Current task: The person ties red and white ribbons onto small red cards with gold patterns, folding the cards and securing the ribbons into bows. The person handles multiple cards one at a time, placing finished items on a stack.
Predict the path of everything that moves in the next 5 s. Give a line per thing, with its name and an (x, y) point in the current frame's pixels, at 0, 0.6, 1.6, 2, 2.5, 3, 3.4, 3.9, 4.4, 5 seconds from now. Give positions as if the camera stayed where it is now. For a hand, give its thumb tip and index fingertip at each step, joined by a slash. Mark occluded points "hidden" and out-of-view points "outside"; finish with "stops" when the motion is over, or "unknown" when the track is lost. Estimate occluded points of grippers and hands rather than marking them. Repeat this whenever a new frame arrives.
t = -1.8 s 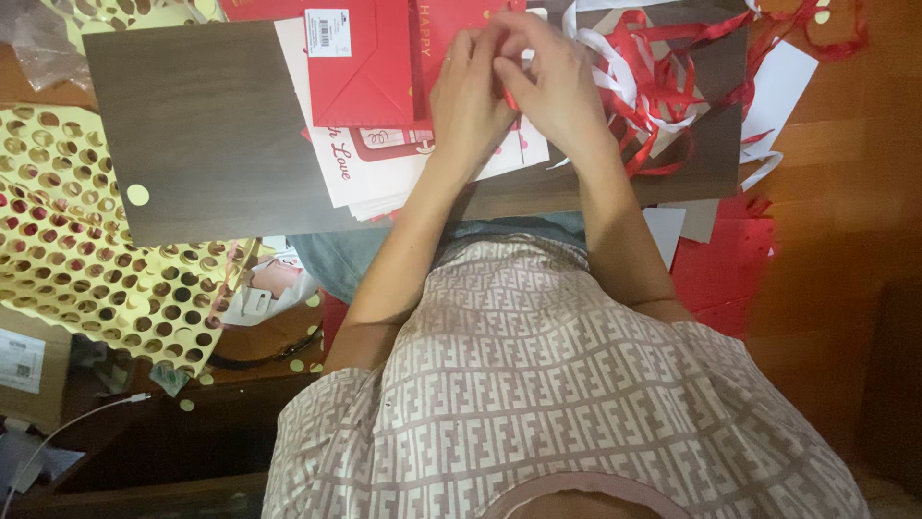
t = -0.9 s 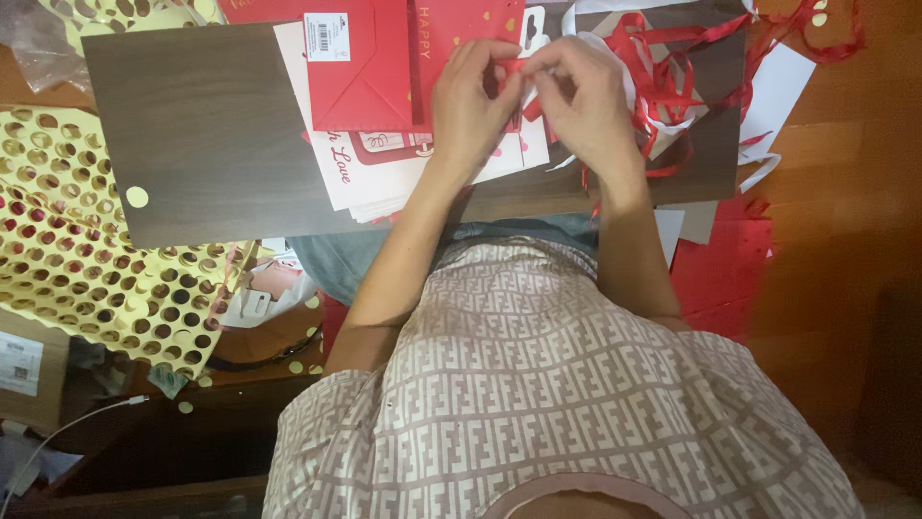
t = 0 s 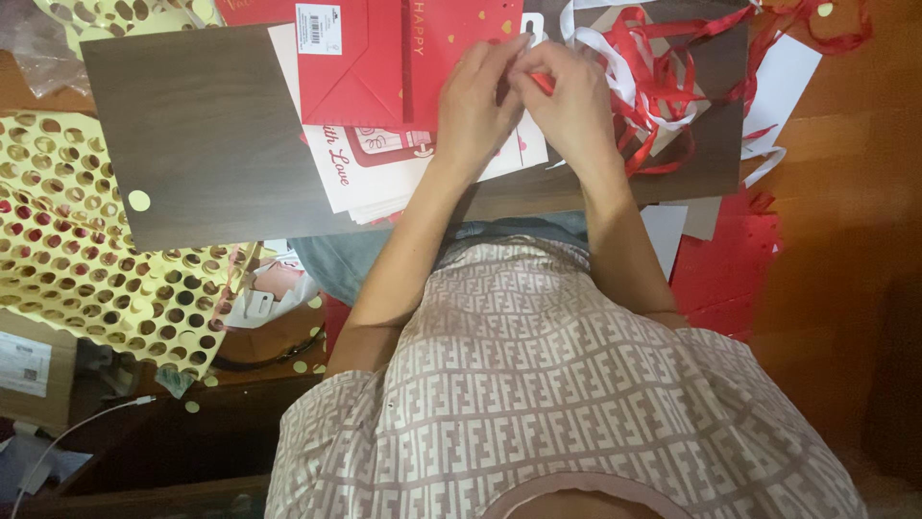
red satin ribbon: (539, 81) (544, 81) (517, 82) (517, 82) (520, 82) (521, 85) (523, 86) (503, 84) stops
left hand: (519, 84)/(523, 34) (520, 85)/(522, 36) (487, 76)/(491, 64) (483, 71)/(487, 62) (484, 70)/(484, 53) (488, 73)/(490, 67) (483, 65)/(487, 68) (492, 83)/(487, 40) (497, 90)/(493, 41) (495, 82)/(491, 53)
right hand: (517, 77)/(526, 67) (524, 74)/(530, 68) (503, 77)/(504, 61) (497, 80)/(501, 66) (499, 80)/(507, 70) (504, 84)/(507, 76) (505, 83)/(509, 75) (513, 76)/(517, 68) stops

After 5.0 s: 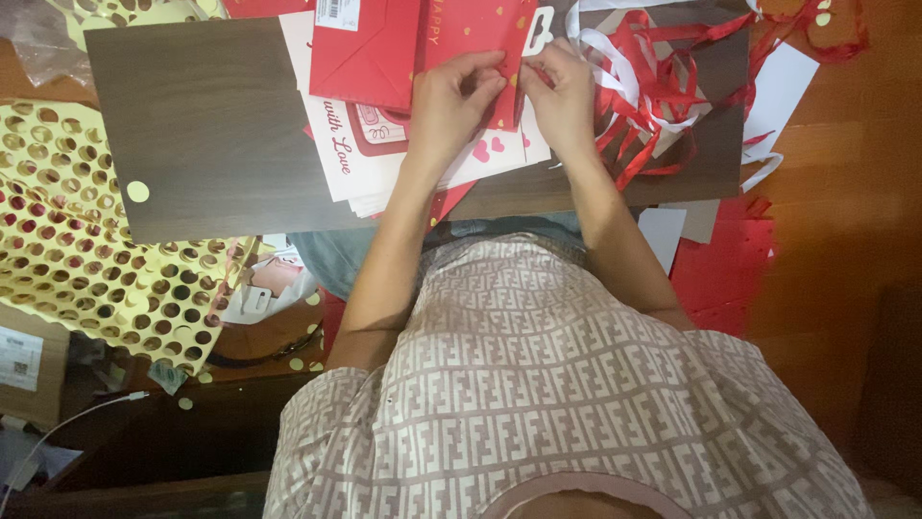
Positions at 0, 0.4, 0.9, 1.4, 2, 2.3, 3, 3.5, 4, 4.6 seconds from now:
red gift bag with gold hearts: (421, 46) (419, 45) (425, 38) (404, 41) (390, 45) (391, 42) (418, 55) (422, 64) stops
red satin ribbon: (504, 87) (501, 86) (491, 81) (503, 51) (527, 70) (539, 75) (481, 100) (514, 79) (487, 116) (488, 121)
left hand: (500, 81)/(496, 52) (503, 75)/(496, 61) (483, 54)/(481, 52) (485, 32)/(468, 22) (522, 35)/(507, 15) (527, 41)/(510, 24) outside (511, 16)/(512, 25) (517, 32)/(521, 21) (509, 28)/(507, 19)
right hand: (522, 71)/(524, 64) (521, 80)/(524, 72) (518, 61)/(520, 47) (522, 63)/(516, 55) (514, 69)/(563, 7) (509, 83)/(522, 39) (503, 115)/(501, 107) (559, 65)/(563, 58) (564, 59)/(568, 25) (546, 41)/(533, 21)

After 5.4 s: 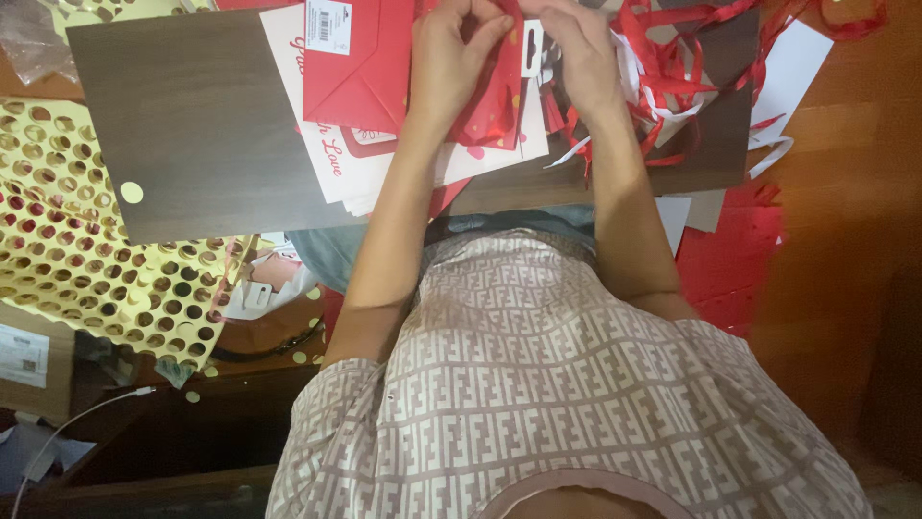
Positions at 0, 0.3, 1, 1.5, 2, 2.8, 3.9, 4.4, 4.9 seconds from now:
red satin ribbon: (483, 118) (481, 119) (474, 102) (489, 64) (623, 1) (523, 51) hidden hidden hidden
white Packed with Love gift bag: (370, 144) (370, 144) (370, 144) (370, 144) (370, 144) (370, 144) (370, 144) (380, 98) (389, 88)
left hand: (503, 17)/(498, 23) (506, 15)/(499, 21) (494, 1)/(489, 6) outside/(486, 4) (547, 84)/outside (503, 66)/outside (506, 34)/outside (488, 43)/(494, 15) (530, 84)/(502, 10)
right hand: (555, 15)/(529, 6) (548, 8)/(528, 9) (520, 31)/(521, 8) outside outside (515, 75)/(510, 54) (518, 88)/outside unknown

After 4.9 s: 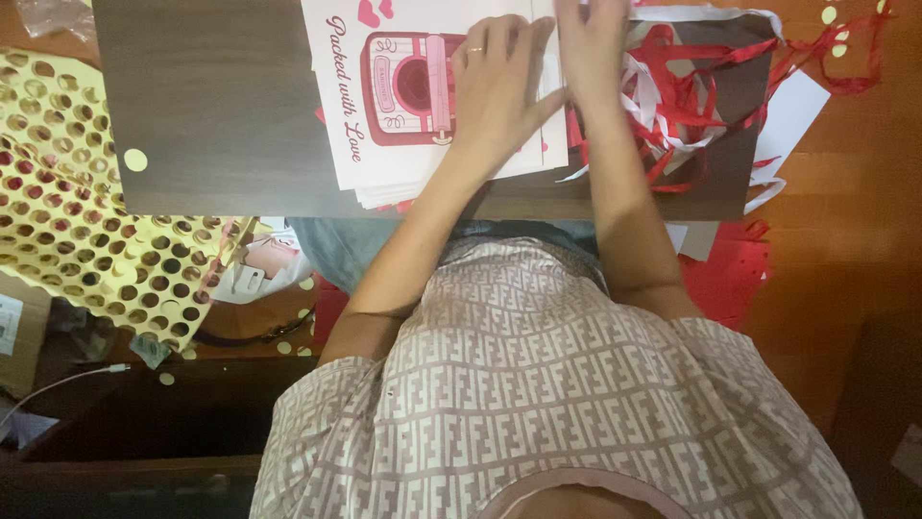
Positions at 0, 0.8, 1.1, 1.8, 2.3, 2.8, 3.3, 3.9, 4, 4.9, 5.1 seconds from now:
white Packed with Love gift bag: (432, 84) (426, 85) (437, 73) (440, 71) (440, 71) (440, 71) (441, 73) (439, 68) (438, 70) (432, 61) (434, 61)
white satin ribbon: (644, 84) (614, 66) (617, 64) (605, 31) (584, 48) (575, 38) (573, 47) (577, 45) (582, 48) (598, 51) (600, 52)
left hand: (559, 96)/(543, 24) (538, 76)/(529, 15) (542, 68)/(541, 7) (565, 100)/(567, 36) (568, 87)/(570, 82) (550, 63)/(555, 54) (548, 78)/(544, 38) (539, 95)/(512, 77) (530, 97)/(511, 86) (510, 104)/(513, 80) (513, 99)/(512, 81)

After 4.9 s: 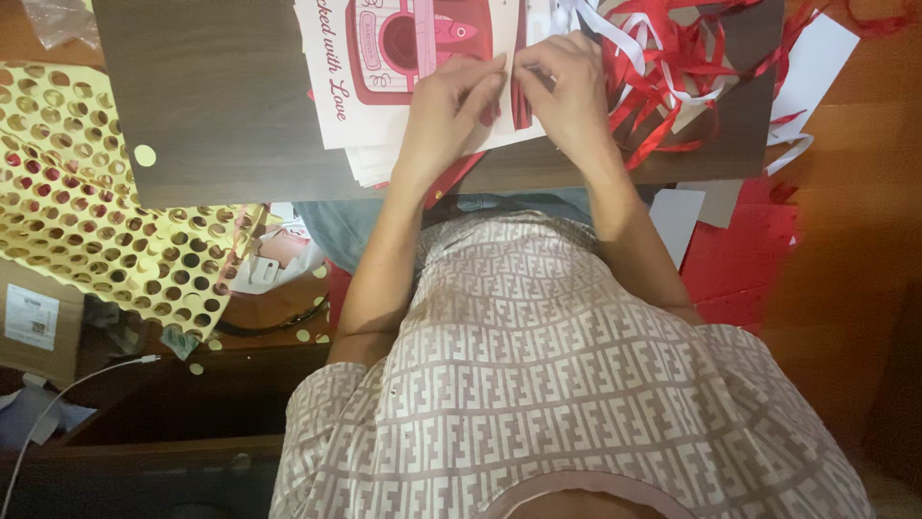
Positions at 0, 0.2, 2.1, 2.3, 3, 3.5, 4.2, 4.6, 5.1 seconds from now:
white Packed with Love gift bag: (412, 43) (414, 43) (428, 50) (423, 53) (405, 57) stops
white satin ribbon: (591, 20) (593, 21) (472, 86) (471, 103) (473, 106) (471, 109) (469, 113) (475, 99) outside
right hand: (518, 74)/(521, 66) (521, 74)/(524, 62) (522, 80)/(523, 77) (529, 50)/(541, 17) (514, 33)/(518, 0) (518, 26)/(503, 5) (517, 15)/outside (540, 5)/outside outside

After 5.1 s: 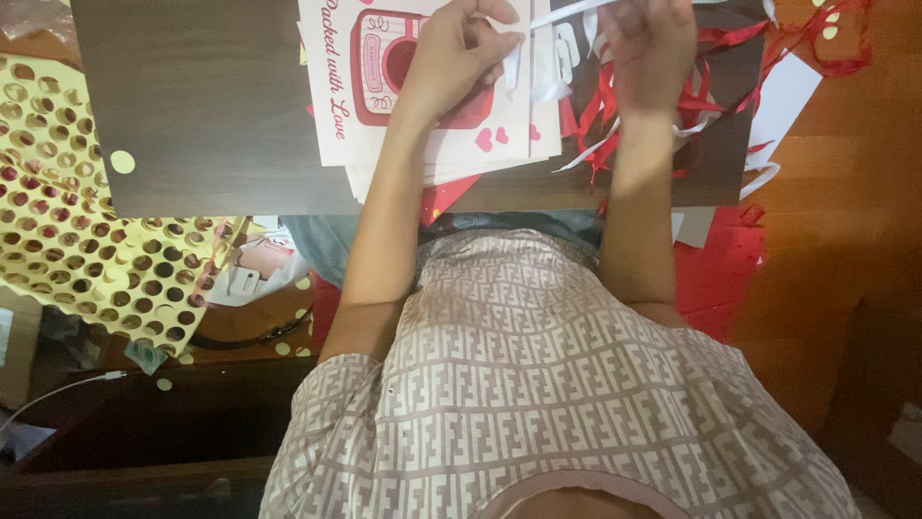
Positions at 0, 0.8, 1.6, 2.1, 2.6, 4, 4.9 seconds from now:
white Packed with Love gift bag: (415, 68) (417, 62) (402, 63) (428, 95) (508, 21) (427, 45) (412, 20)
white satin ribbon: (555, 17) (529, 94) hidden hidden hidden hidden hidden
red satin ribbon: hidden hidden hidden hidden hidden (639, 49) (588, 54)
left hand: (515, 39)/(506, 21) (511, 42)/outside (500, 47)/outside (524, 102)/(547, 59) (500, 146)/(525, 120) (543, 72)/outside (560, 60)/outside
right hand: outside (542, 65)/(537, 68) (564, 61)/(557, 24) (544, 84)/(547, 34) (615, 27)/(621, 17) (635, 48)/(651, 17) (583, 50)/(587, 28)

